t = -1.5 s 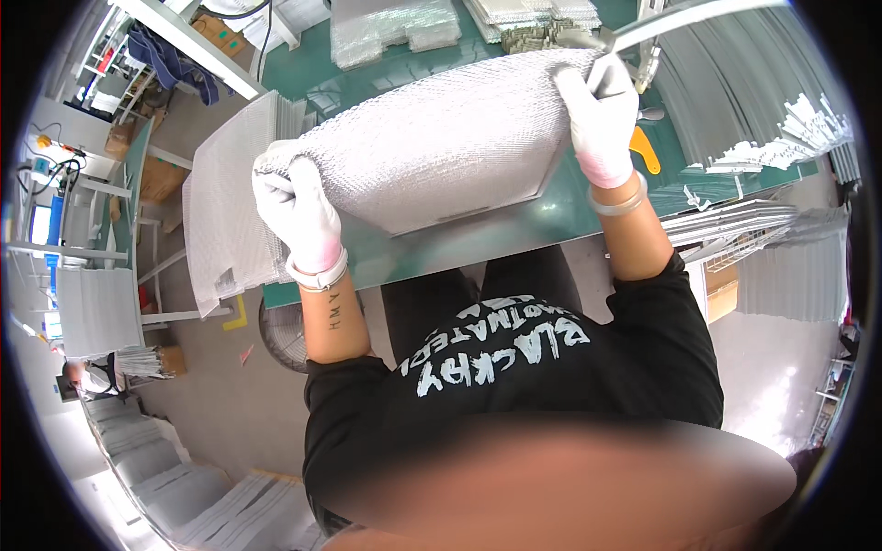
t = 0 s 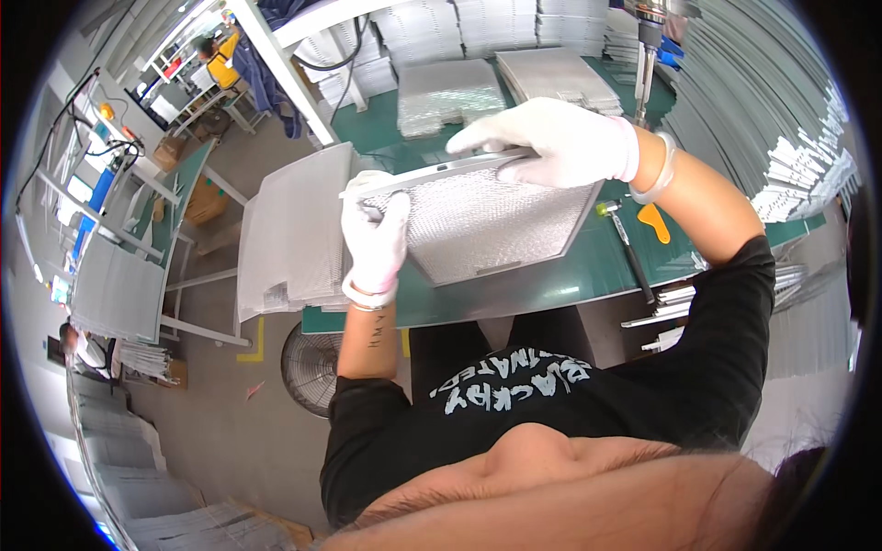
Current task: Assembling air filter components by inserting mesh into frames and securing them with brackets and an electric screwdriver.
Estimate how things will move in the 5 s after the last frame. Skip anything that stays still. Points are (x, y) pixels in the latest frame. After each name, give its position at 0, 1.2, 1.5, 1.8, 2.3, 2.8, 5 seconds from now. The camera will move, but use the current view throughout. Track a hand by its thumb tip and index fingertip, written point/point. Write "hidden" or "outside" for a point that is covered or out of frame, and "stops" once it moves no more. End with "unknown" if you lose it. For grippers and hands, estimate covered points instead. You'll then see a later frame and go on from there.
aluminium-framed mesh filter: (485, 218) (476, 216) (475, 217) (480, 198) (448, 208) (457, 196) (456, 181)
mallet with yellow-green head: (626, 251) (626, 251) (626, 251) (626, 251) (634, 240) (692, 145) (618, 220)
orange electric screwdriver with screw feeder: (650, 21) (650, 21) (650, 21) (650, 21) (650, 21) (650, 21) (631, 20)
left hand: (405, 196)/(385, 182) (388, 185)/(366, 168) (389, 191)/(373, 176) (378, 165)/(363, 149) (567, 184)/(576, 180) (580, 167)/(561, 121) (586, 165)/(566, 163)
right hand: (513, 171)/(465, 152) (514, 168)/(463, 153) (525, 170)/(482, 149) (628, 221)/(634, 194) (631, 266)/(636, 247) (701, 215)/(696, 161) outside

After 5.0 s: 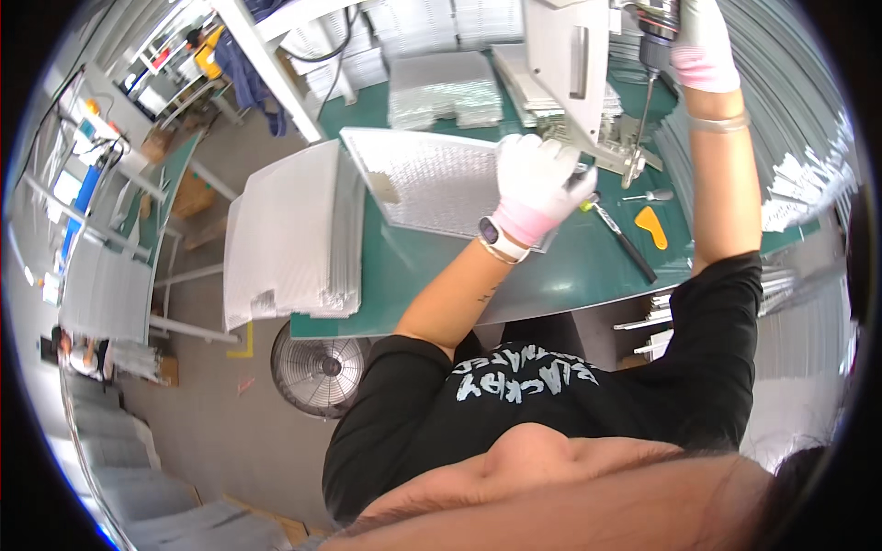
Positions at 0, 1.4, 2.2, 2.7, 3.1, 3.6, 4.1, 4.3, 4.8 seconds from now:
aluminium-framed mesh filter: (452, 186) (453, 192) (468, 230) (497, 303) (539, 321) (543, 318) (546, 320) (550, 319) (553, 325)
orange electric screwdriver with screw feeder: (653, 28) (549, 91) (622, 61) (618, 86) (610, 155) (605, 150) (591, 153) (600, 158) (604, 169)
left hand: (588, 173)/(568, 171) (580, 184)/(568, 167) (513, 297)/(499, 296) (462, 276)/(452, 260) (530, 302)/(517, 293) (535, 298)/(522, 288) (537, 298)/(528, 286) (544, 299)/(540, 282) (546, 306)/(544, 287)
right hand: outside (559, 57)/(527, 59) outside (643, 29)/(620, 31) (633, 127)/(603, 126) (613, 129)/(593, 129) (580, 177)/(560, 118) (586, 191)/(561, 125) (599, 207)/(558, 136)

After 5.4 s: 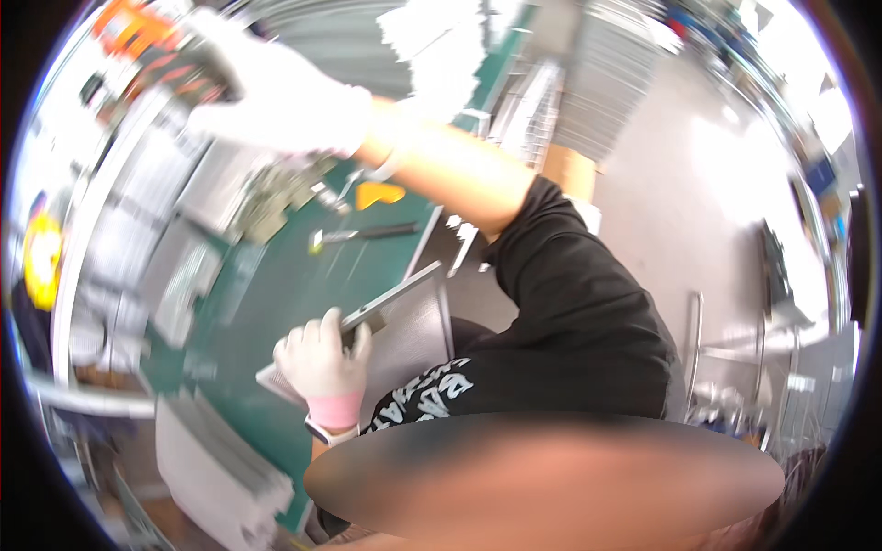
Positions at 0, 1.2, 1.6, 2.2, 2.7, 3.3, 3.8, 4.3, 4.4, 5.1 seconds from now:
aluminium-framed mesh filter: (389, 337) (551, 231) (544, 234) (553, 227) (540, 217) stops
orange electric screwdriver with screw feeder: (172, 62) (143, 110) stops
notched metal mesh sheet: hidden hidden hidden hidden hidden (263, 389) (265, 355) stops
notched metal mesh sheet: hidden hidden hidden hidden hidden hidden (166, 286) (128, 275) (124, 269) (256, 354)
left hand: (356, 330)/(337, 322) (319, 339)/(295, 317) (245, 397)/(218, 387) (201, 355)/(178, 338) (151, 424)/(130, 411) (360, 407)/(319, 406) (304, 377)/(269, 365) (308, 377)/(272, 364) (304, 374)/(272, 361) (278, 400)/(248, 409)
right hand: (186, 141)/(174, 54) (604, 243)/(601, 255) (584, 252)/(591, 259) (542, 270)/(556, 262) (490, 257)/(496, 238) (347, 324)/(326, 307) (212, 280)/(204, 261) (135, 235)/(121, 217) (137, 225)/(126, 210) (323, 324)/(298, 299)

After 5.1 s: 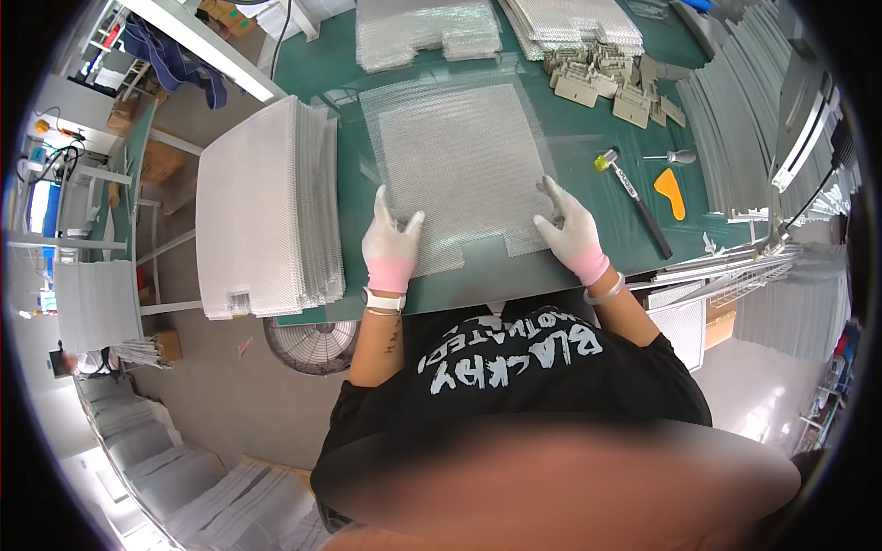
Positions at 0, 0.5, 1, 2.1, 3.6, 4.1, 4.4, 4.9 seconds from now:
notched metal mesh sheet: (455, 163) (463, 173) (464, 170) (479, 165) hidden hidden hidden hidden
notched metal mesh sheet: hidden hidden hidden outside (474, 166) (478, 201) (479, 212) (475, 211)
left hand: (420, 215)/(379, 188) (424, 216)/(386, 188) (424, 216)/(384, 187) (444, 251)/(409, 205) (442, 226)/(404, 189) (442, 261)/(437, 216) (476, 342)/(472, 322) (468, 304)/(476, 295)
right hand: (542, 218)/(548, 176) (535, 223)/(543, 185) (538, 226)/(546, 191) outside (538, 222)/(553, 179) (630, 118)/(634, 99) (625, 126)/(640, 113) (509, 322)/(497, 316)

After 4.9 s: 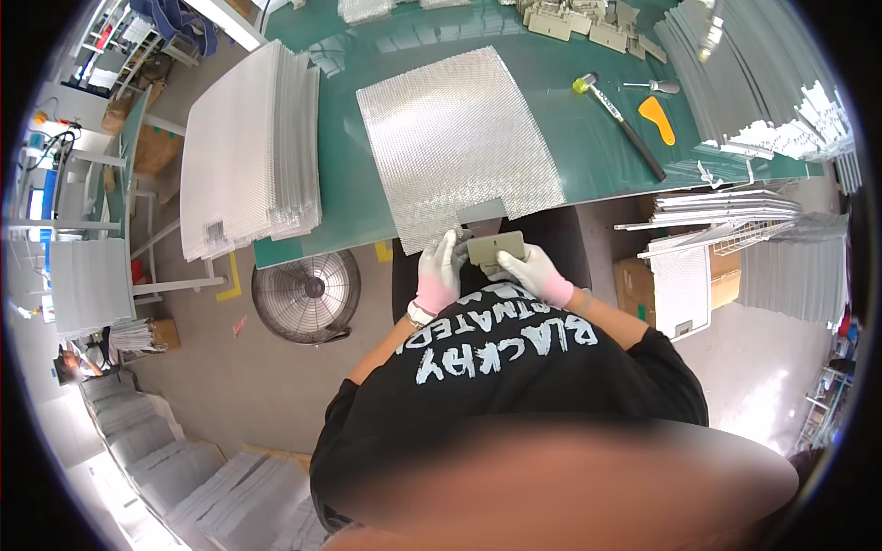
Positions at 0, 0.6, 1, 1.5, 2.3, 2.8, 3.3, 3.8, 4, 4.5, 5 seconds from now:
notched metal mesh sheet: (456, 145) (459, 156) (457, 155) (459, 159) (480, 171) stops
grey-green latch bracket: (495, 248) (485, 241) (482, 247) (487, 242) (543, 244) (533, 238) stops
left hand: (453, 238)/(463, 232) (466, 248)/(480, 248) (465, 244)/(478, 245) (481, 297)/(492, 293) (527, 219)/(528, 177) (524, 219)/(525, 176) (518, 221)/(522, 180) (517, 223)/(522, 182) (526, 216)/(520, 179) (510, 223)/(518, 182) unknown
right hand: (497, 254)/(485, 251) (489, 247)/(484, 251) (513, 223)/(507, 235) (492, 244)/(476, 250) (559, 225)/(542, 227) (544, 210)/(532, 216) (535, 216)/(526, 223) (534, 216)/(524, 226) (542, 215)/(526, 224) (539, 214)/(528, 214) (525, 231)/(516, 232)

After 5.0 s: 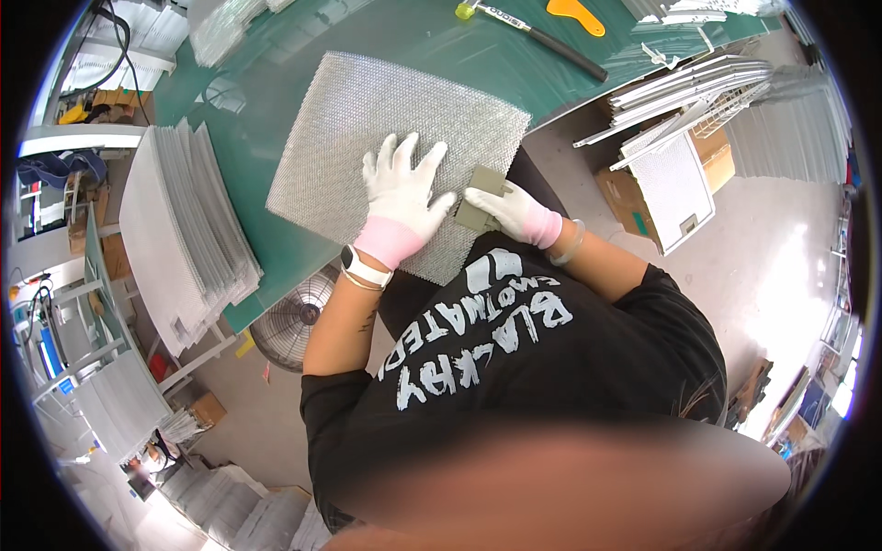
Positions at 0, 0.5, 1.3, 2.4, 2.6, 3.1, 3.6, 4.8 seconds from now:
notched metal mesh sheet: (397, 155) (398, 153) hidden (397, 153) (398, 153) (400, 154) (399, 155) (374, 110)
grey-green latch bracket: (481, 198) (494, 203) (502, 206) (488, 202) (489, 202) (489, 203) (489, 204) (420, 162)
right hand: (466, 194)/(460, 196) (483, 195)/(471, 204) (490, 197)/(478, 207) (485, 183)/(473, 185) (478, 190)/(467, 192) (479, 193)/(472, 194) (476, 198)/(474, 200) (474, 200)/(476, 180)

